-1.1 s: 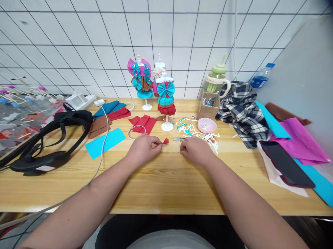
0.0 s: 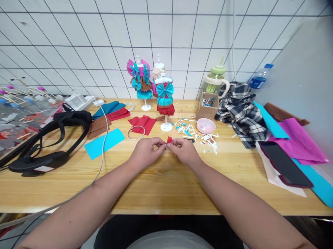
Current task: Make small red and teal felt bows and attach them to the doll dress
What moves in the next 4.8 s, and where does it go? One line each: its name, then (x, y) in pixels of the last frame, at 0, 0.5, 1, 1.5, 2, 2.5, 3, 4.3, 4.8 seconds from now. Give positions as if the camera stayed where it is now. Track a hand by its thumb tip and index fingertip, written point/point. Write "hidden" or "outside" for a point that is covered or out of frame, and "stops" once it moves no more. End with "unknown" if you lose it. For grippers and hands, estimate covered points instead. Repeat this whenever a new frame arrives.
small red pleated bow: (169, 141) (170, 142) (168, 137) (172, 157) (170, 155) (169, 140) (168, 142) (168, 145) (168, 141)
left hand: (165, 145)/(166, 147) (166, 145)/(168, 146) (165, 139)/(164, 140) (162, 154)/(169, 156) (167, 156)/(168, 157) (167, 142)/(165, 146) (167, 140)/(169, 145) (168, 145)/(168, 150) (170, 146)/(169, 147)
right hand: (167, 145)/(168, 148) (166, 145)/(169, 148) (167, 143)/(169, 137) (171, 150)/(171, 153) (172, 151)/(173, 153) (171, 145)/(170, 145) (168, 144)/(169, 144) stops

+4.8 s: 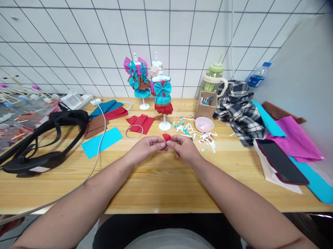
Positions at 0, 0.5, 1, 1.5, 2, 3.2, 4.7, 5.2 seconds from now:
small red pleated bow: (166, 140) (169, 148) (162, 150) (164, 146) (164, 143) (160, 140) stops
small thread snips: (187, 139) (187, 139) (184, 139) (181, 139) (180, 139) (167, 142) (175, 139) (175, 142)
left hand: (168, 145)/(168, 146) (167, 153)/(167, 156) (163, 155)/(168, 149) (166, 149)/(167, 147) (164, 145)/(164, 144) (164, 141)/(163, 140) (163, 139)/(160, 136) (163, 143)/(164, 133)
right hand: (166, 142)/(167, 143) (164, 156)/(158, 142) (170, 148)/(166, 147) (168, 148)/(166, 147) (183, 143)/(184, 139) (169, 143)/(169, 149) (165, 143)/(166, 142) (171, 142)/(171, 144)

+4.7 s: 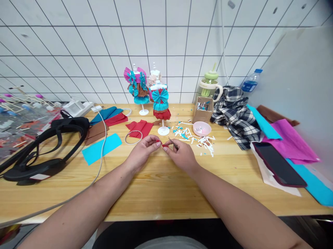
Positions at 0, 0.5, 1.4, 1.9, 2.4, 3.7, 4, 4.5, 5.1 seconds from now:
small red pleated bow: (159, 144) (158, 143) (159, 140) (163, 144) hidden (165, 167) (165, 152) (165, 150) (164, 145)
small thread snips: (173, 144) (173, 147) (164, 147) (165, 147) (164, 145) (171, 148) (171, 148) hidden hidden
left hand: (161, 144)/(159, 141) (161, 148)/(162, 138) (160, 141)/(159, 142) (163, 145)/(163, 146) (164, 145)/(163, 145) (160, 147)/(162, 146) (162, 145)/(161, 147) (165, 149)/(165, 152) (162, 143)/(161, 148)
right hand: (164, 148)/(165, 147) (169, 147)/(170, 149) (165, 149)/(166, 156) (165, 147)/(167, 155) (164, 146)/(166, 156) (173, 166)/(172, 166) (171, 154)/(171, 155) (166, 151)/(164, 145) (166, 146)/(169, 146)

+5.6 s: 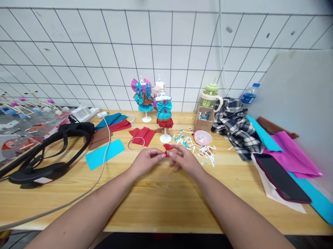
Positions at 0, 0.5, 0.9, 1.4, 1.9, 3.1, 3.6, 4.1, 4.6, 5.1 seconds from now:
small red pleated bow: (168, 149) (167, 154) (167, 155) (166, 156) (167, 156) (170, 153) (168, 157) (167, 154) (169, 152) (168, 156)
left hand: (167, 156)/(166, 159) (166, 158)/(165, 161) (167, 158)/(165, 160) (168, 158)/(166, 160) (168, 158)/(166, 160) (167, 157)/(165, 159) (167, 155)/(166, 155) (165, 153)/(163, 153) (161, 147)/(163, 150) (168, 157)/(167, 161)
right hand: (168, 155)/(169, 150) (167, 159)/(170, 157) (169, 157)/(172, 156) (169, 157)/(169, 153) (169, 155)/(170, 152) (168, 155)/(171, 152) (166, 163)/(169, 156) (168, 154)/(170, 155) (173, 155)/(172, 154) (173, 158)/(169, 146)

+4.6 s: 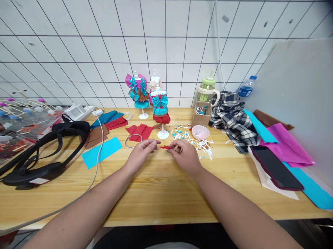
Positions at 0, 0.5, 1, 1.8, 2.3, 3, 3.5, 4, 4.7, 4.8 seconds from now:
small red pleated bow: (166, 147) (166, 152) (166, 151) (166, 162) stops
thin white tape roll: (134, 140) (134, 140) (134, 140) (135, 141) (143, 133) (160, 144) (160, 146) (160, 149) (142, 136) (147, 141)
left hand: (158, 142)/(161, 145) (166, 153)/(165, 156) (165, 154)/(163, 155) (130, 148)/(135, 144) (147, 139)/(147, 138) (163, 157)/(165, 151) (164, 156)/(165, 159) (159, 154)/(159, 158) (147, 143)/(146, 144) (150, 144)/(149, 142)
right hand: (170, 150)/(170, 149) (170, 154)/(167, 142) (167, 152)/(167, 146) (178, 156)/(168, 153) (172, 153)/(166, 148) (168, 152)/(166, 143) (167, 153)/(167, 143) (169, 150)/(167, 152) (172, 147)/(170, 149) (171, 148)/(169, 150)

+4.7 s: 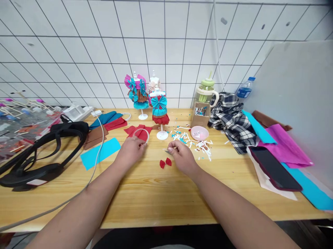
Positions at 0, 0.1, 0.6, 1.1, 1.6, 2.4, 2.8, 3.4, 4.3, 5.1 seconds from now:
thin white tape roll: (141, 137) (146, 142) (148, 145) stops
small piece of white tape: (171, 145) (171, 145) (165, 152) (163, 146) (165, 148) (160, 147) (158, 146) (162, 147) (160, 151) (160, 151)
left hand: (146, 144)/(145, 145) (149, 145)/(148, 143) (164, 156)/(164, 159) (162, 150)/(167, 148) (165, 155)/(170, 153) (153, 151)/(157, 159) (158, 148)/(161, 142) (163, 151)/(161, 152) (160, 152)/(162, 153) (160, 152)/(162, 153)
right hand: (170, 148)/(169, 150) (170, 149)/(168, 151) (167, 152)/(167, 153) (168, 149)/(165, 148) (168, 151)/(166, 151) (164, 154)/(159, 153) (168, 151)/(164, 149) (166, 153)/(162, 151) (164, 154)/(161, 152) (165, 154)/(160, 152)

